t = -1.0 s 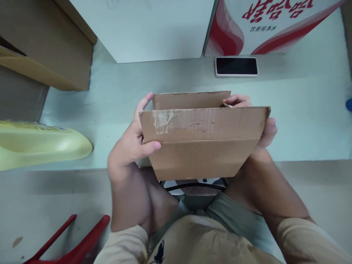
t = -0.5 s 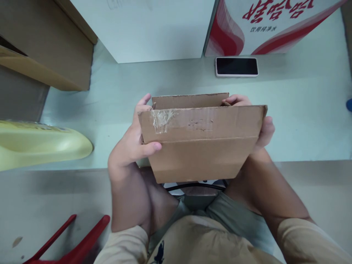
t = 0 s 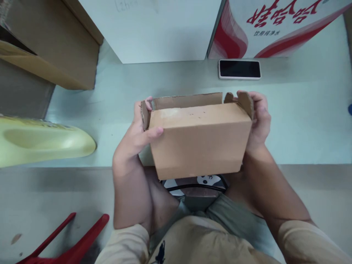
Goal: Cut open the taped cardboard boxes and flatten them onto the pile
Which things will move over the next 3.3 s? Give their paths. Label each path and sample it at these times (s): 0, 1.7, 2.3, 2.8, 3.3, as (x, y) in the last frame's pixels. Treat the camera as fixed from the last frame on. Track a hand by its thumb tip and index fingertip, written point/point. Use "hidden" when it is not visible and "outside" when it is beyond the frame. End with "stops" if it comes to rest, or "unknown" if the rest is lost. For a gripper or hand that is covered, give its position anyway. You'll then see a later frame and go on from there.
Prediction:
small brown cardboard box: (198, 136) (178, 112) (171, 88) (190, 90) (162, 96)
left hand: (161, 136)/(150, 112) (119, 99)/(132, 106) (110, 96)/(128, 95) (129, 94)/(150, 95) (89, 108)/(111, 108)
right hand: (263, 104)/(245, 99) (214, 122)/(219, 103) (192, 146)/(195, 121) unknown

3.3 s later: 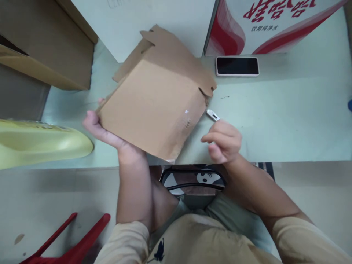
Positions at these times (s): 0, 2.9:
small brown cardboard box: (158, 95) outside
left hand: (81, 109)/(105, 109) (121, 110)/(155, 110)
right hand: (207, 147)/(201, 146) (292, 62)/(314, 62)

